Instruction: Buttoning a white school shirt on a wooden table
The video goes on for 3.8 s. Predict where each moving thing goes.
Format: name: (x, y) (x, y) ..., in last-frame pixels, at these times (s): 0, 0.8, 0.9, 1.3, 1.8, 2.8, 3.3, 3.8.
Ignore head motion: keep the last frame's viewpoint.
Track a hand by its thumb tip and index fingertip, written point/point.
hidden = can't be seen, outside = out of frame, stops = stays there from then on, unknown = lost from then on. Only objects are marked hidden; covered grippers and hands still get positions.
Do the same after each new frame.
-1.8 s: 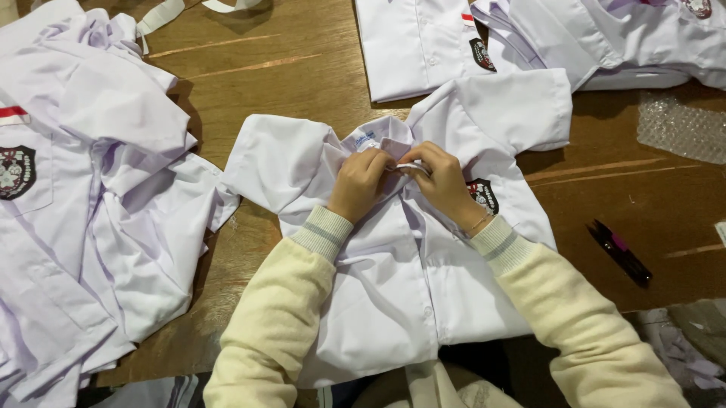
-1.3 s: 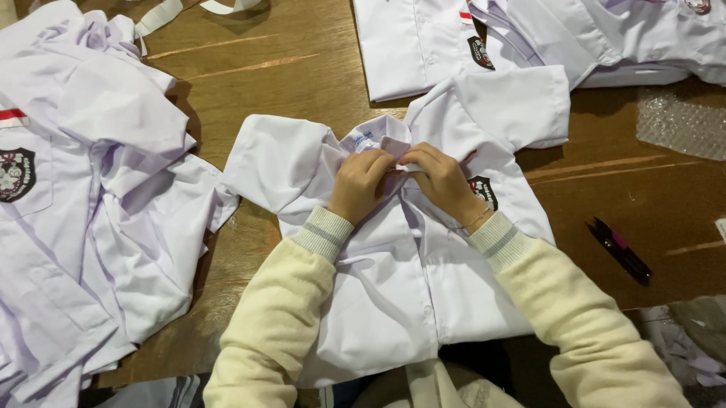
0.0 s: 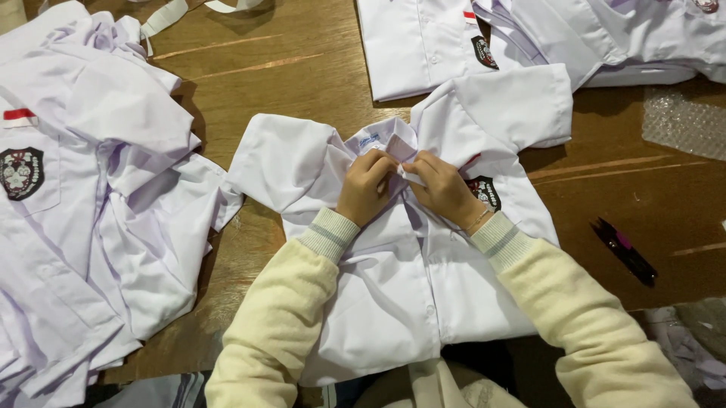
left hand: (391, 168)/(394, 173) (397, 167)/(404, 169) (395, 166)/(401, 167) (395, 167)/(400, 166) (392, 171)/(396, 165) (395, 167)/(397, 158) stops
right hand: (409, 170)/(408, 170) (414, 168)/(400, 161) (416, 168)/(403, 159) (405, 173)/(404, 165) (402, 175)/(402, 162) stops

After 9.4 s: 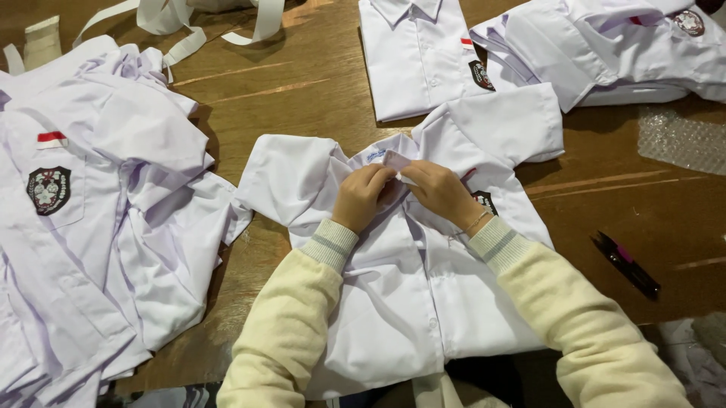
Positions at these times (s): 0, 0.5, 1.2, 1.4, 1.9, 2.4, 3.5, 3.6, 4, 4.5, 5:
right hand: (407, 177)/(400, 169) (404, 183)/(404, 175) (405, 178)/(408, 182) (403, 175)/(410, 185) (402, 181)/(397, 176) (399, 173)/(399, 177) (393, 188)/(395, 167) (394, 184)/(394, 168) (402, 178)/(398, 175) (404, 178)/(404, 176) (405, 173)/(407, 174)

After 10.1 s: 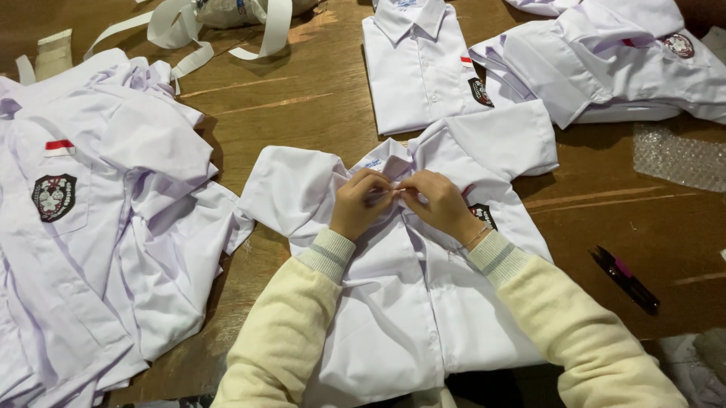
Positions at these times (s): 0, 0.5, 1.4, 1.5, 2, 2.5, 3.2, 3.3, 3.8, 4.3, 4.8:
white short-sleeved school shirt: (414, 255) (413, 252) (417, 239) (417, 242) (419, 240) stops
left hand: (393, 190)/(388, 189) (398, 194)/(390, 181) (244, 152)/(228, 161) (249, 145)/(234, 152) (371, 137)/(381, 127) (390, 135)/(388, 127) (383, 126)/(379, 122) (385, 129)/(382, 119) (399, 132)/(394, 125) (404, 132)/(399, 128) (389, 135)/(398, 126)
right hand: (399, 191)/(396, 186) (404, 184)/(406, 174) (515, 93)/(533, 94) (509, 97)/(525, 91) (408, 175)/(420, 171) (416, 192)/(416, 175) (407, 129)/(402, 115) (415, 125)/(408, 120) (412, 125)/(414, 120) (396, 150)/(412, 156) (397, 158)/(414, 164)

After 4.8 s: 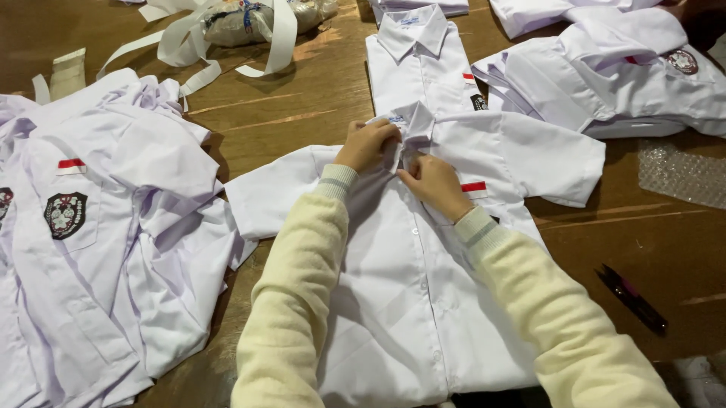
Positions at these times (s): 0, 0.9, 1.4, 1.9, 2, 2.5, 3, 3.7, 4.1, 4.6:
left hand: (391, 149)/(399, 140) (419, 141)/(400, 147) (413, 148)/(400, 144) (356, 139)/(356, 131) (358, 149)/(358, 129) (361, 142)/(357, 127) (356, 137)/(349, 127) (368, 132)/(359, 121) (332, 146)/(315, 130) (320, 147)/(307, 129)
right hand: (398, 172)/(415, 178) (418, 153)/(413, 148) (415, 126)/(415, 122) (424, 126)/(439, 108) (425, 126)/(437, 112) (437, 102)/(444, 85) (383, 124)/(403, 117) (389, 117)/(394, 101) (392, 111)/(399, 100) (391, 103)/(395, 93)

